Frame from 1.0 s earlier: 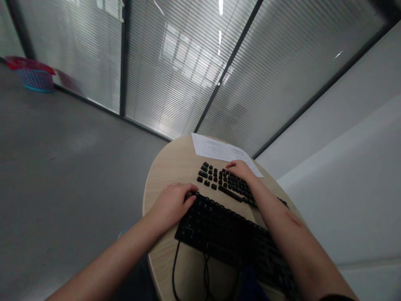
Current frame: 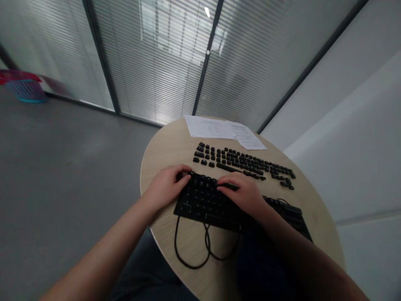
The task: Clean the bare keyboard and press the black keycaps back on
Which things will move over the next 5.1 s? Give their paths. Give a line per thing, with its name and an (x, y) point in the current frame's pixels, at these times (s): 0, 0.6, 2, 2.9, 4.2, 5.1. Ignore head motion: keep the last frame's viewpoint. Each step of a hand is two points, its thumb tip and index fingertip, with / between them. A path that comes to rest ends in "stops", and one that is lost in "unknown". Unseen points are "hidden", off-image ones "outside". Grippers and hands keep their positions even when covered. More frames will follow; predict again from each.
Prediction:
black keycap: hidden hidden (231, 150) (223, 158) hidden hidden
right hand: (219, 188)/(216, 187) (213, 189)/(209, 190) (234, 154)/(230, 152) (223, 160)/(222, 158) (241, 161)/(236, 161) (231, 155)/(230, 154)

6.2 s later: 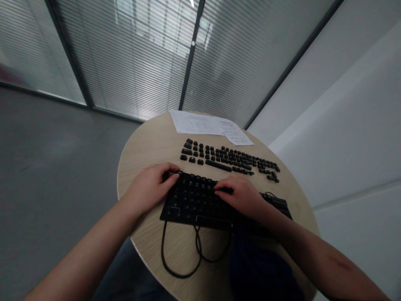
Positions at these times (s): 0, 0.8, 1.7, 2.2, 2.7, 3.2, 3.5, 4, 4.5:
black keycap: hidden hidden (223, 143) (221, 190) (221, 190) (219, 191) hidden hidden hidden
right hand: (217, 192)/(214, 193) (222, 185)/(217, 186) (225, 145)/(224, 144) (224, 192)/(220, 192) (223, 191)/(219, 192) (222, 193)/(219, 195) (231, 167)/(228, 167) (229, 150)/(228, 149) (236, 153)/(235, 151)

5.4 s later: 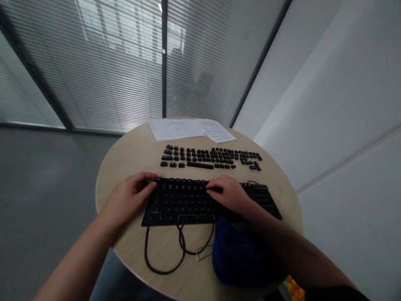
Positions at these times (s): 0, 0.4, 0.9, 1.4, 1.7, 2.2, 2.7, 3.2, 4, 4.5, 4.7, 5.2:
black keycap: hidden hidden hidden (211, 150) (211, 150) (211, 178) (210, 189) (210, 189) hidden hidden hidden hidden
right hand: (209, 192)/(206, 190) (206, 191)/(206, 191) (211, 161)/(208, 162) (212, 150)/(211, 148) (212, 150)/(210, 149) (214, 180)/(209, 178) (213, 191)/(209, 193) (214, 191)/(210, 193) (218, 153)/(218, 153) (216, 149)/(216, 149) (215, 149)/(214, 149) (219, 147)/(216, 136)

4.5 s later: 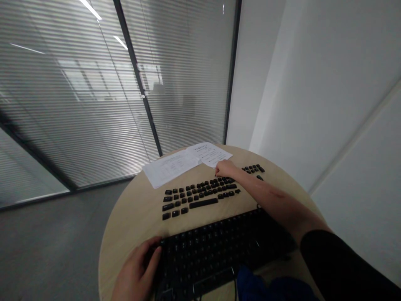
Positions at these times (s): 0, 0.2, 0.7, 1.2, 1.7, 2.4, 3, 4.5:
black keycap: (216, 176) (214, 176) (216, 176) (231, 228) (229, 230) (229, 230) hidden hidden
black keycap: hidden hidden hidden (224, 178) (224, 178) (224, 178) (221, 175) (235, 230)
left hand: (159, 248)/(160, 241) (159, 248)/(160, 241) (159, 246)/(160, 239) (164, 245)/(163, 236) (164, 244)/(163, 236) (164, 245)/(165, 236) (163, 247)/(165, 238) (166, 244)/(165, 238)
right hand: (217, 175)/(217, 174) (216, 176)/(215, 175) (218, 178)/(212, 168) (235, 231)/(231, 230) (231, 232)/(229, 234) (232, 233)/(230, 235) (223, 174)/(222, 172) (237, 228)/(236, 231)

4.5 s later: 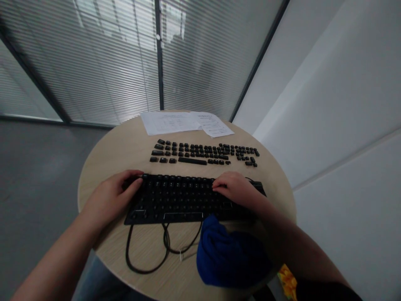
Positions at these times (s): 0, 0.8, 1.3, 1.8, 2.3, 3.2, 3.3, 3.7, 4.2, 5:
black keycap: (221, 145) (221, 145) (221, 146) (216, 152) (222, 184) (221, 186) (221, 186) (219, 185) hidden hidden
black keycap: hidden hidden hidden hidden (223, 146) (223, 146) (223, 146) (223, 146) (223, 146) (230, 185)
right hand: (215, 189)/(212, 191) (222, 162)/(220, 164) (222, 146)/(220, 145) (216, 154)/(215, 154) (223, 188)/(220, 186) (225, 188)/(223, 188) (224, 188)/(223, 188) (222, 185)/(222, 184) (228, 146)/(227, 145) (232, 188)/(227, 186)

